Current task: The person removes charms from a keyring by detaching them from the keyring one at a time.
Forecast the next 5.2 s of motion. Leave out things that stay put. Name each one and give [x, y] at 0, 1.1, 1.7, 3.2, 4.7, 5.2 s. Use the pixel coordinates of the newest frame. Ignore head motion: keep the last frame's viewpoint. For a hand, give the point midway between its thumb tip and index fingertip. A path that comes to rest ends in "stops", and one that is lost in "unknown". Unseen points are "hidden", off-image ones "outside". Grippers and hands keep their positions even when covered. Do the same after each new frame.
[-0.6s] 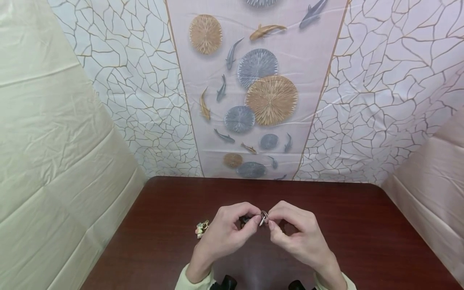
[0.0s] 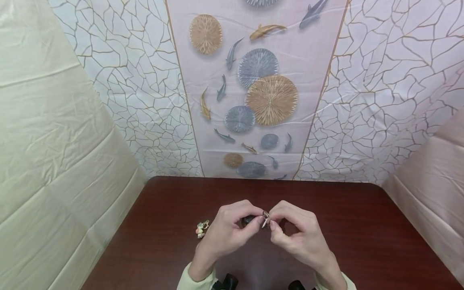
metal keyring with keys: [265, 219] [265, 218] [262, 222] [262, 225] [265, 210] [264, 210]
right hand: [274, 224] [274, 225] [271, 226] [273, 229] [273, 214] [270, 211]

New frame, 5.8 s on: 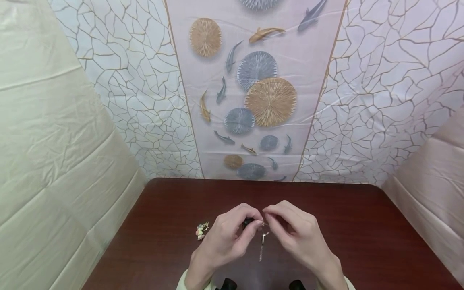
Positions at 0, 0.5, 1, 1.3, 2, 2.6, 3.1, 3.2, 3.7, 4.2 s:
metal keyring with keys: [264, 234] [260, 226] [265, 222] stops

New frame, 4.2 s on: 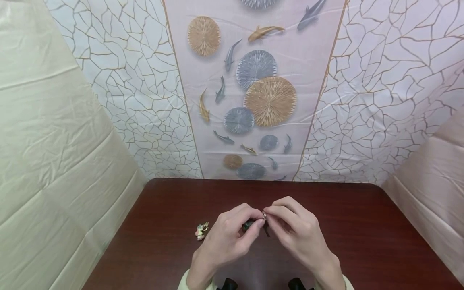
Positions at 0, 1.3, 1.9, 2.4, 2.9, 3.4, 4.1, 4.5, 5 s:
green charm: [246, 226] [247, 224] [241, 222] [225, 224] [225, 230] [221, 232] stops
left hand: [268, 221] [268, 219] [249, 212] [235, 215] [234, 220] [230, 221] [227, 224] [229, 221] [237, 219]

